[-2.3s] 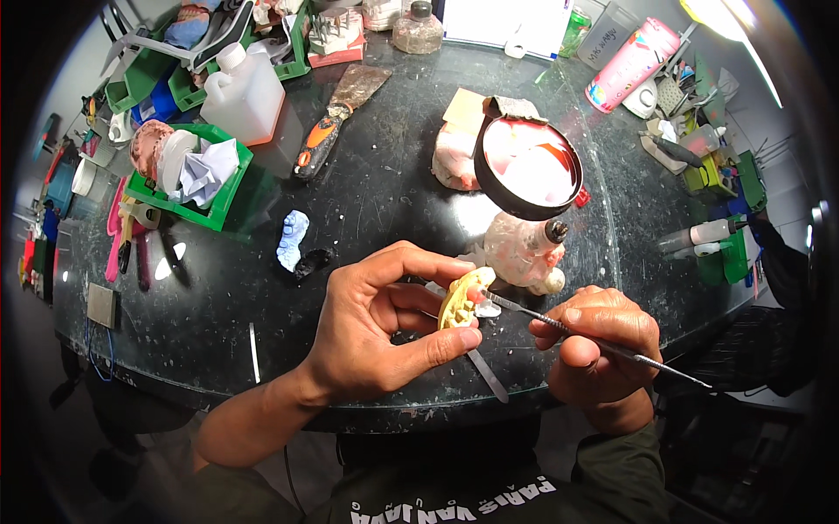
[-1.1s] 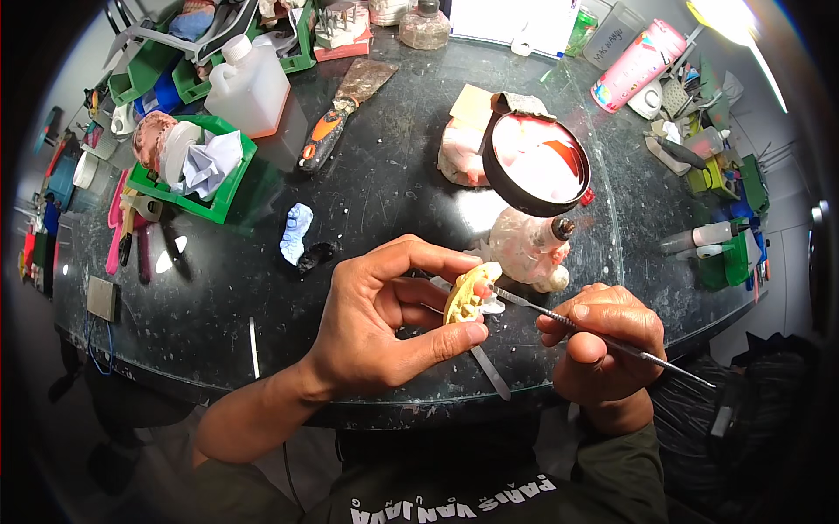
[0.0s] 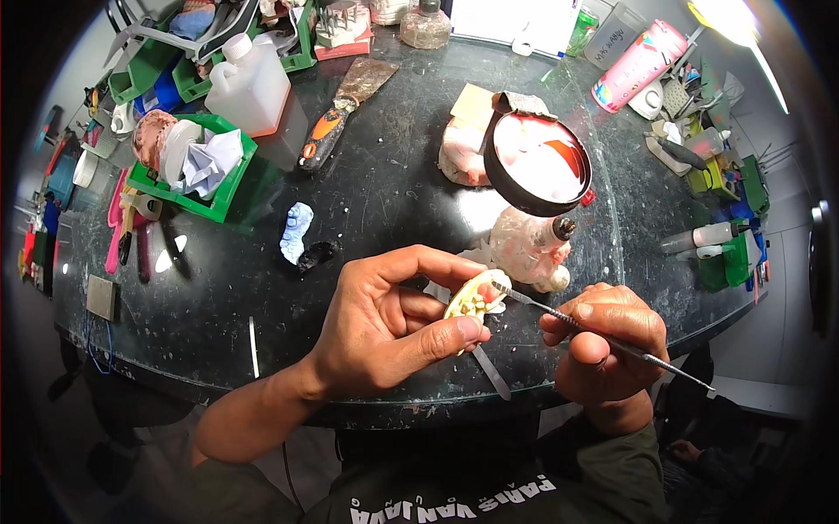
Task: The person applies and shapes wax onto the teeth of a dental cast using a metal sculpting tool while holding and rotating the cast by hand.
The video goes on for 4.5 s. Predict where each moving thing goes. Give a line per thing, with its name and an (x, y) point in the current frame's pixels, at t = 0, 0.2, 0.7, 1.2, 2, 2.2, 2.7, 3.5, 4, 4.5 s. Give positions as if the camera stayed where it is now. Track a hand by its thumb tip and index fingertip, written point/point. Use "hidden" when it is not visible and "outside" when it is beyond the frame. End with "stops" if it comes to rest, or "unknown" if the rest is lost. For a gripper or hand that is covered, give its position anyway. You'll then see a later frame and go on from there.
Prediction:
yellow dental cast: (475, 300) (474, 299) (479, 300) (452, 278) (447, 280) (446, 283) (448, 286) (462, 289) (480, 295) (478, 302)
metal wax sculpting tool: (606, 338) (607, 337) (619, 333) (644, 307) (594, 318) (589, 318) (668, 286) (675, 247) (621, 328) (614, 329)
left hand: (471, 317)/(476, 270) (469, 315)/(476, 270) (461, 301)/(477, 271) (468, 312)/(457, 250) (468, 312)/(437, 255) (470, 315)/(438, 258) (472, 317)/(441, 259) (477, 324)/(457, 260) (472, 314)/(476, 270) (481, 318)/(477, 281)
right hand: (548, 354)/(580, 308) (552, 352)/(583, 305) (578, 345)/(598, 302) (627, 306)/(627, 279) (556, 317)/(571, 291) (550, 319)/(562, 293) (667, 296)/(659, 260) (689, 238)/(660, 231) (588, 347)/(596, 295) (560, 352)/(582, 298)

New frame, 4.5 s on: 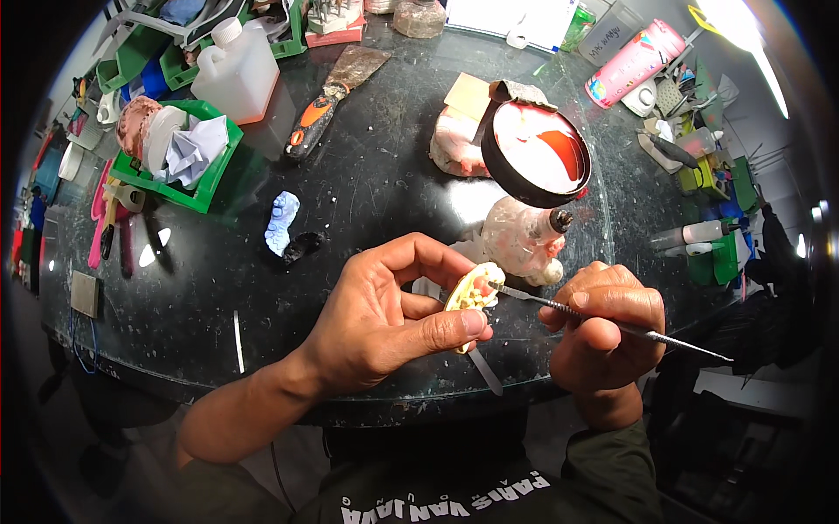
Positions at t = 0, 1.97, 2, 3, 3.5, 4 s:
yellow dental cast: (473, 295) (445, 276) (445, 275) (439, 280) (441, 279) (450, 286)
metal wax sculpting tool: (615, 324) (597, 296) (598, 296) (599, 307) (600, 308) (618, 321)
left hand: (478, 311)/(472, 273) (468, 314)/(437, 254) (467, 314)/(436, 254) (458, 315)/(429, 258) (463, 316)/(433, 259) (466, 322)/(441, 256)
right hand: (561, 347)/(582, 292) (591, 285)/(576, 273) (590, 286)/(576, 273) (561, 295)/(565, 284) (564, 302)/(567, 286) (596, 315)/(589, 291)

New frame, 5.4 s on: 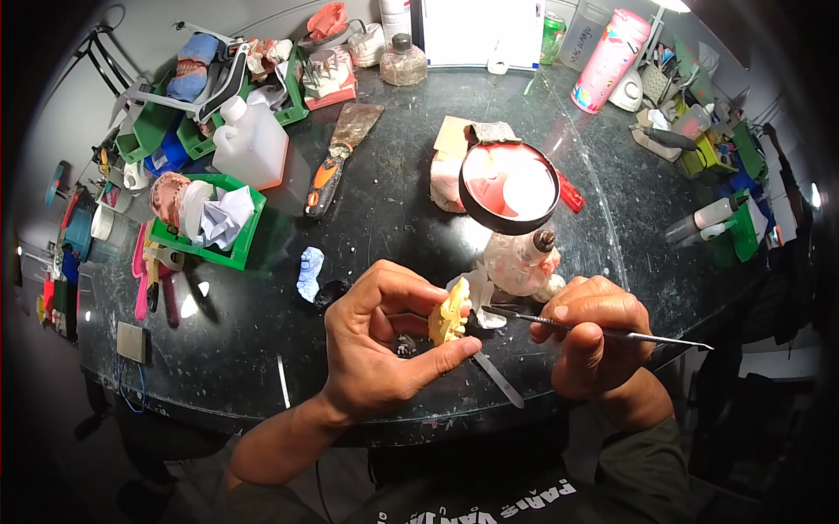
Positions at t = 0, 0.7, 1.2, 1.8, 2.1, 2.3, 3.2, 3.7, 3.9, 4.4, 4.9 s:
metal wax sculpting tool: (596, 330) (590, 331) (590, 330) (589, 329) (590, 327) (595, 329) (572, 330) (549, 348) stops
left hand: (468, 344)/(441, 294) (468, 343)/(444, 293) (468, 343)/(444, 294) (469, 345)/(444, 294) (468, 343)/(445, 291) (466, 342)/(444, 289) (460, 328)/(447, 279) (456, 321)/(441, 273) stops
right hand: (563, 329)/(564, 307) (553, 341)/(559, 306) (552, 340)/(558, 305) (554, 341)/(559, 305) (553, 340)/(560, 303) (557, 340)/(566, 304) (554, 328)/(556, 310) (534, 333)/(531, 325) (531, 333)/(526, 325) stops

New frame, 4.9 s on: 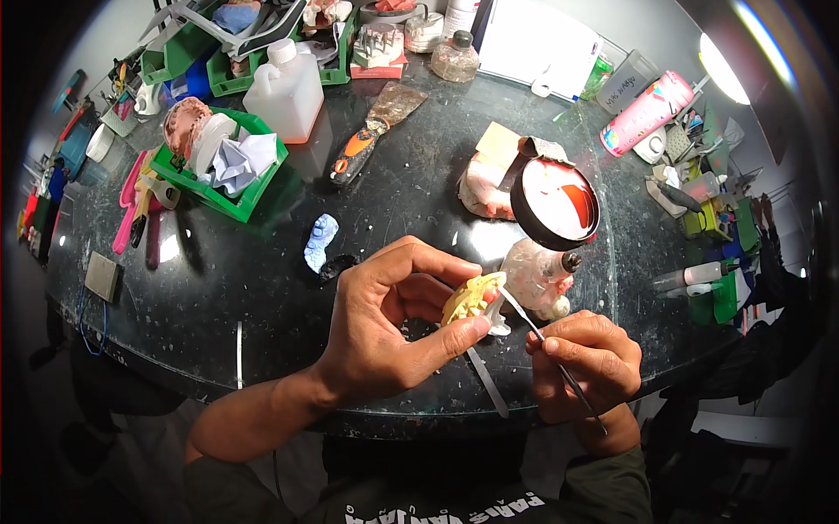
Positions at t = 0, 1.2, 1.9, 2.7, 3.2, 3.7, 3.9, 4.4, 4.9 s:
yellow dental cast: (471, 299) (471, 300) (463, 289) (467, 293) (468, 295) (461, 289) (457, 288) (466, 290) (462, 294)
metal wax sculpting tool: (556, 359) (555, 362) (589, 348) (565, 352) (562, 355) (628, 300) (667, 275) (680, 268) (639, 303)
left hand: (476, 321)/(474, 271) (478, 323)/(475, 273) (470, 309)/(463, 261) (476, 317)/(465, 270) (480, 324)/(467, 277) (473, 312)/(462, 257) (473, 311)/(471, 250) (477, 313)/(478, 262) (477, 318)/(470, 254)
right hand: (537, 344)/(546, 333) (541, 349)/(544, 338) (577, 338)/(590, 322) (548, 331)/(557, 325) (541, 333)/(550, 326) (609, 287)/(630, 275) (642, 262)/(647, 248) (664, 249)/(659, 248) (629, 289)/(630, 286)

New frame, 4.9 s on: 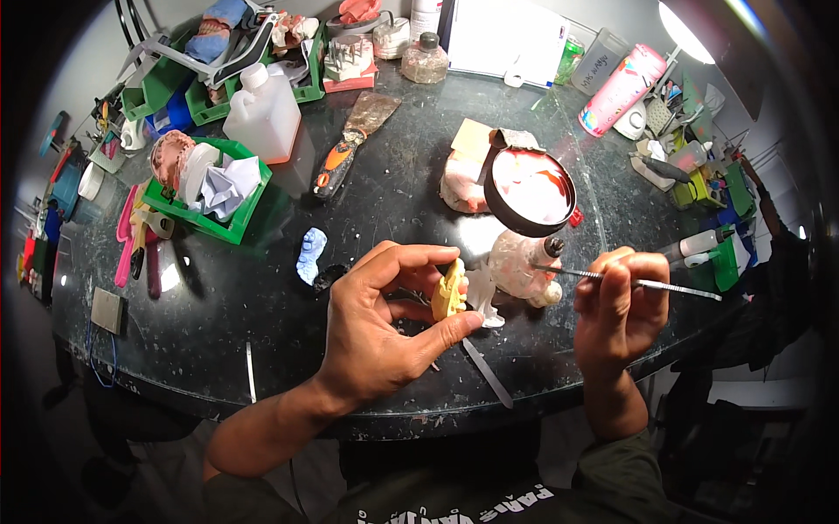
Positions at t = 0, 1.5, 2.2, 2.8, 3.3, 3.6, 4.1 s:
metal wax sculpting tool: (627, 280) (563, 336) (561, 336) (630, 265) (662, 246) (644, 249) (643, 256)
left hand: (466, 313)/(452, 251) (469, 314)/(456, 265) stops
right hand: (614, 267)/(616, 264) (548, 327)/(552, 316) (546, 326)/(548, 315) (610, 259)/(626, 247) (669, 227)/(652, 229) (652, 226)/(640, 233) (653, 236)/(639, 245)

